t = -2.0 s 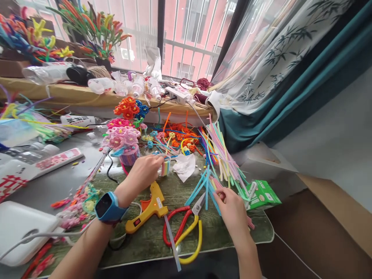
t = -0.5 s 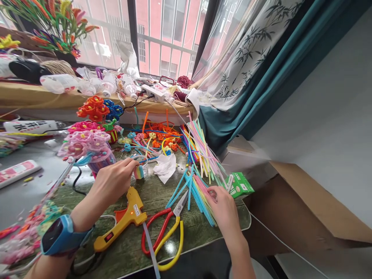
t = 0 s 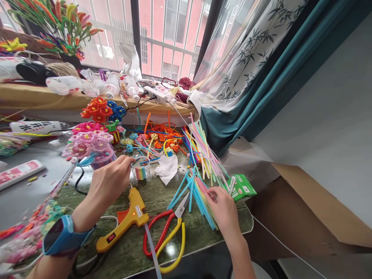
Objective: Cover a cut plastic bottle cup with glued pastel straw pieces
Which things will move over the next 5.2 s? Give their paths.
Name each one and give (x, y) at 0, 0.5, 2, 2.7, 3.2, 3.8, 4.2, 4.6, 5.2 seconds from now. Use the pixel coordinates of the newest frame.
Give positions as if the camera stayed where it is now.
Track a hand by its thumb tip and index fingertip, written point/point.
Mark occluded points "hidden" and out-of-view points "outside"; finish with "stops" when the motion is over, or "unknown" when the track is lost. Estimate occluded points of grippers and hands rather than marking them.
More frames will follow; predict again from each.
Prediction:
clear plastic cup with pastel stripes: (141, 169) (141, 169) (136, 162) stops
pink pastel straw piece: hidden hidden (206, 193) (191, 178) (181, 170) (136, 154) (135, 159) (150, 162) (153, 166)
left hand: (129, 165)/(133, 163) (131, 166)/(134, 163) (196, 190)/(196, 188) (170, 169)/(169, 174) (158, 170)/(154, 175) (141, 156)/(143, 157) (135, 159)/(139, 161) (150, 168)/(149, 182) (153, 172)/(147, 189)
right hand: (208, 193)/(207, 196) (210, 193)/(209, 196) (204, 193)/(200, 190) (209, 195)/(208, 197) (198, 186)/(200, 182) (153, 150)/(151, 152) (158, 156)/(156, 158) (161, 154)/(156, 159) (159, 158)/(150, 163)

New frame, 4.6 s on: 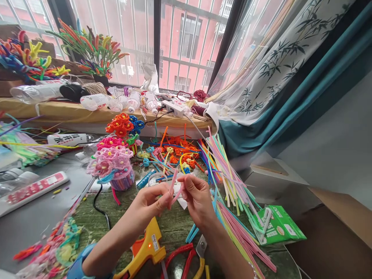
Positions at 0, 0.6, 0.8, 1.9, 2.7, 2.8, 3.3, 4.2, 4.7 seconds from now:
pink pastel straw piece: (174, 186) (178, 191) (178, 192) (174, 188) (174, 186) (174, 187) (174, 186) (172, 183) (173, 183)
left hand: (176, 196)/(172, 210) (178, 200)/(171, 219) (178, 200)/(169, 221) (171, 191)/(168, 198) (168, 195)/(170, 190) (168, 194)/(171, 191) (165, 194)/(171, 191) (157, 190)/(166, 188) (159, 187)/(166, 187)
right hand: (186, 177)/(179, 181) (185, 183)/(173, 186) (185, 184)/(175, 188) (183, 181)/(179, 182) (182, 180)/(182, 185) (182, 180)/(182, 185) (184, 178)/(183, 183) (185, 177)/(185, 181) (186, 176)/(186, 180)

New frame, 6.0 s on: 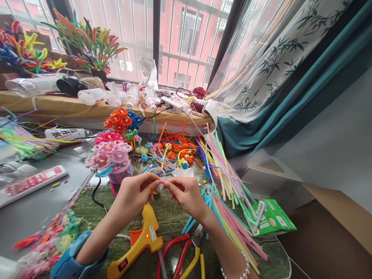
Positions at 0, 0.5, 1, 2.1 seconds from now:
right hand: (164, 184)/(161, 192) (165, 184)/(160, 189) (165, 184)/(159, 191) (167, 180)/(163, 185)

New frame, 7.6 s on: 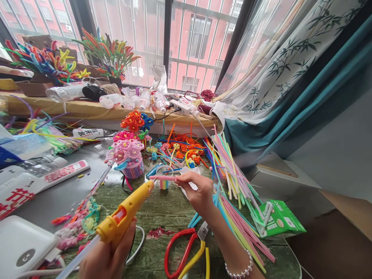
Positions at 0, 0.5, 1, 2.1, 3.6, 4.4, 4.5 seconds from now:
clear plastic cup with pastel stripes: (164, 178) (164, 178) (164, 178) (162, 165) (169, 169) (172, 170) (173, 171)
pink pastel straw piece: (165, 178) (166, 177) (176, 170) (184, 164) (176, 173) (178, 175) (179, 176)
yellow hot glue gun: hidden (120, 216) (153, 222) (147, 221) stops
right hand: (178, 180)/(175, 182) (179, 180)/(177, 182) (187, 173)/(186, 174) (195, 167)/(192, 170) (177, 175)/(176, 175) (178, 177)/(179, 177) (179, 177)/(180, 177)

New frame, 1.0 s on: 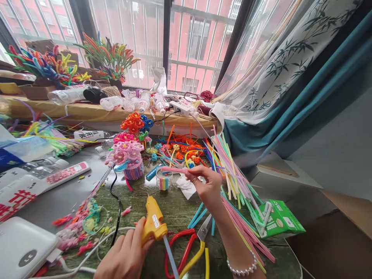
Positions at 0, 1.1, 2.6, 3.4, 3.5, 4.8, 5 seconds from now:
clear plastic cup with pastel stripes: (164, 179) (161, 166) (168, 170) (170, 171) (171, 171) (169, 190) (168, 190)
pink pastel straw piece: (176, 170) (183, 165) (175, 174) (177, 176) (178, 176) (174, 195) (174, 195)
left hand: (143, 240)/(143, 218) (161, 173)/(160, 177) (167, 177)/(172, 176) (169, 188)/(175, 181) (168, 188)/(176, 181) (173, 181)/(169, 176) (172, 181)/(168, 175)
right hand: (186, 174)/(185, 175) (195, 168)/(191, 171) (177, 176)/(176, 176) (177, 178)/(178, 178) (177, 178)/(179, 178) (169, 200)/(172, 185) (169, 208)/(171, 185)

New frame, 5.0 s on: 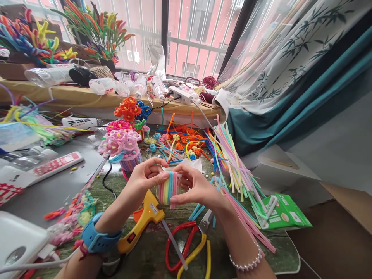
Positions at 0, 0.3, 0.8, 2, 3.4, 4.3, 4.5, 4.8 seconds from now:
clear plastic cup with pastel stripes: (169, 188) (168, 187) (165, 186) (166, 187) (171, 172) stops
left hand: (172, 175)/(167, 168) (172, 174)/(166, 166) (169, 172)/(164, 164) (169, 171)/(165, 166) (169, 176)/(173, 179) (197, 195)/(193, 204) stops
right hand: (170, 205)/(171, 179) (170, 210)/(170, 179) (167, 207)/(161, 175) (169, 201)/(164, 179) (222, 202)/(226, 206) (231, 204)/(231, 208) (229, 203)/(227, 209) (236, 200)/(234, 206)

